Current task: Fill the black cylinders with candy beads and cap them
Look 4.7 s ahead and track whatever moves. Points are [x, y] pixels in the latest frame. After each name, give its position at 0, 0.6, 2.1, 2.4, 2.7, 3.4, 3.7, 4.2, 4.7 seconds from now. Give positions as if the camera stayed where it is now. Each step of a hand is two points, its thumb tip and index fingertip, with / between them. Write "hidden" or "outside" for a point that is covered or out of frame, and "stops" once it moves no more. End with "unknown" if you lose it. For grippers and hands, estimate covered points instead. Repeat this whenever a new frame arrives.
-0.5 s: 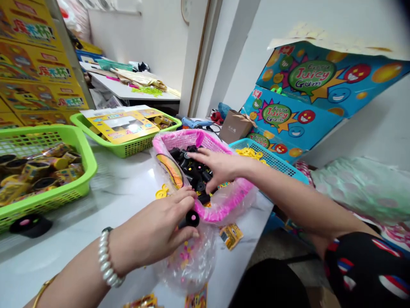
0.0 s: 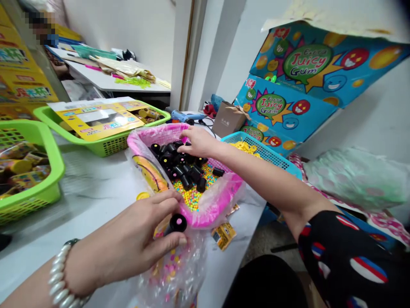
black cylinder with pink center: [178, 222] [177, 220] [190, 189] [193, 191] [190, 190] [197, 200] [178, 183] [162, 177] [167, 184]
left hand: [184, 235]/[183, 222] [182, 233]/[193, 202] [189, 196]/[196, 183] [194, 198]/[196, 185] [189, 200]/[192, 186] [191, 207]/[198, 186] [185, 196]/[184, 178] [174, 185]/[168, 174] unknown
right hand: [181, 150]/[181, 139] [182, 173]/[167, 168] [205, 192]/[192, 182] [205, 188]/[200, 184] [206, 194]/[201, 185] [198, 212]/[194, 192] [207, 203]/[198, 185] [217, 217]/[207, 214] [236, 209]/[226, 202]

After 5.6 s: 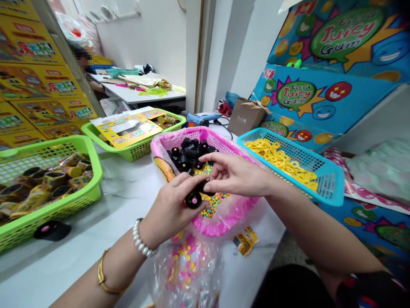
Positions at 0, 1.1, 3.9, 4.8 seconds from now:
black cylinder with pink center: [193, 199] [160, 176] hidden hidden
black cylinder with pink center: [201, 186] [179, 168] hidden hidden
left hand: [204, 200]/[207, 181] [182, 180]/[177, 165] unknown
right hand: [206, 188]/[197, 163] [206, 183]/[204, 189] [246, 186]/[244, 194] [264, 229]/[255, 229]

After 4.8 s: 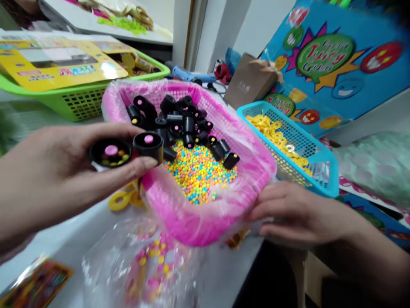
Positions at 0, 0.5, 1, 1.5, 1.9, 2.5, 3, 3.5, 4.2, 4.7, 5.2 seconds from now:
black cylinder with pink center: hidden [98, 138] hidden hidden hidden [104, 146] [92, 145] [82, 144] [83, 147] [92, 149] [93, 149]
black cylinder with pink center: hidden [136, 139] hidden hidden hidden [137, 132] [133, 134] [127, 136] [128, 137] [134, 137] [132, 135]
right hand: [265, 232]/[253, 230] [273, 220]/[265, 204] outside outside outside [190, 139]/[177, 135] [185, 126]/[183, 128] unknown

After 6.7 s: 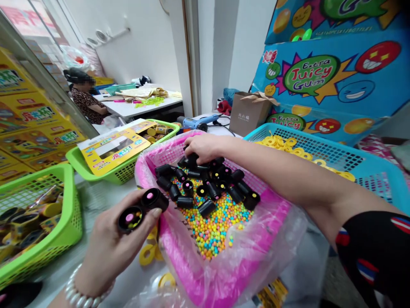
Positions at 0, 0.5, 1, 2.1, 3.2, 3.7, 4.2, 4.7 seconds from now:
black cylinder with pink center: [131, 219] [134, 218] [150, 227] outside outside outside outside outside
black cylinder with pink center: [154, 200] [155, 199] [168, 215] [213, 253] [173, 299] outside [75, 288] [36, 292]
left hand: [158, 212]/[154, 200] [160, 213]/[156, 198] [167, 223]/[167, 208] outside/[95, 292] outside outside/[54, 307] outside outside
right hand: [198, 165]/[185, 161] [208, 198]/[195, 196] [168, 231]/[144, 223] [218, 281]/[198, 252] outside/[162, 280] outside/[61, 304] [69, 307]/[79, 279] outside/[57, 276]

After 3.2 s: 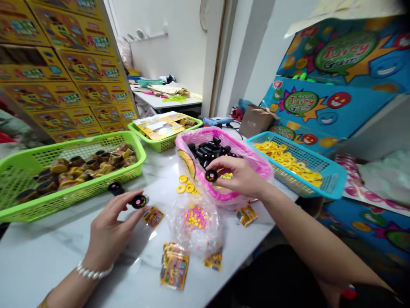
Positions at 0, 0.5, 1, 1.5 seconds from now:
black cylinder with pink center: [139, 201] [134, 199] [132, 196] [119, 190]
black cylinder with pink center: [211, 175] [144, 192] [145, 191] [130, 185]
left hand: [144, 208]/[141, 193] [140, 203]/[137, 195] [133, 202]/[127, 197] [130, 207]/[134, 206]
right hand: [212, 180]/[207, 171] [146, 199]/[145, 191] [143, 198]/[145, 189] [132, 193]/[136, 183]

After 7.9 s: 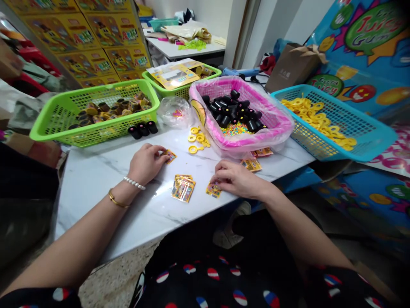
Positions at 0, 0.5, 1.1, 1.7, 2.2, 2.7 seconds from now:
small yellow printed label: [169, 156] [173, 154] [177, 162] [177, 162] [178, 164] [182, 180]
small yellow printed label: [214, 189] [214, 187] [213, 193] [204, 185] [188, 193] [189, 200]
left hand: [170, 155]/[167, 152] [173, 156]/[170, 156] [174, 163]/[172, 151] [175, 164]/[175, 165] [174, 163]/[175, 167] [180, 170]/[177, 171]
right hand: [219, 185]/[211, 183] [217, 184]/[212, 180] [219, 186]/[218, 188] [206, 177]/[206, 181] [194, 185]/[196, 188] [209, 167]/[209, 170]

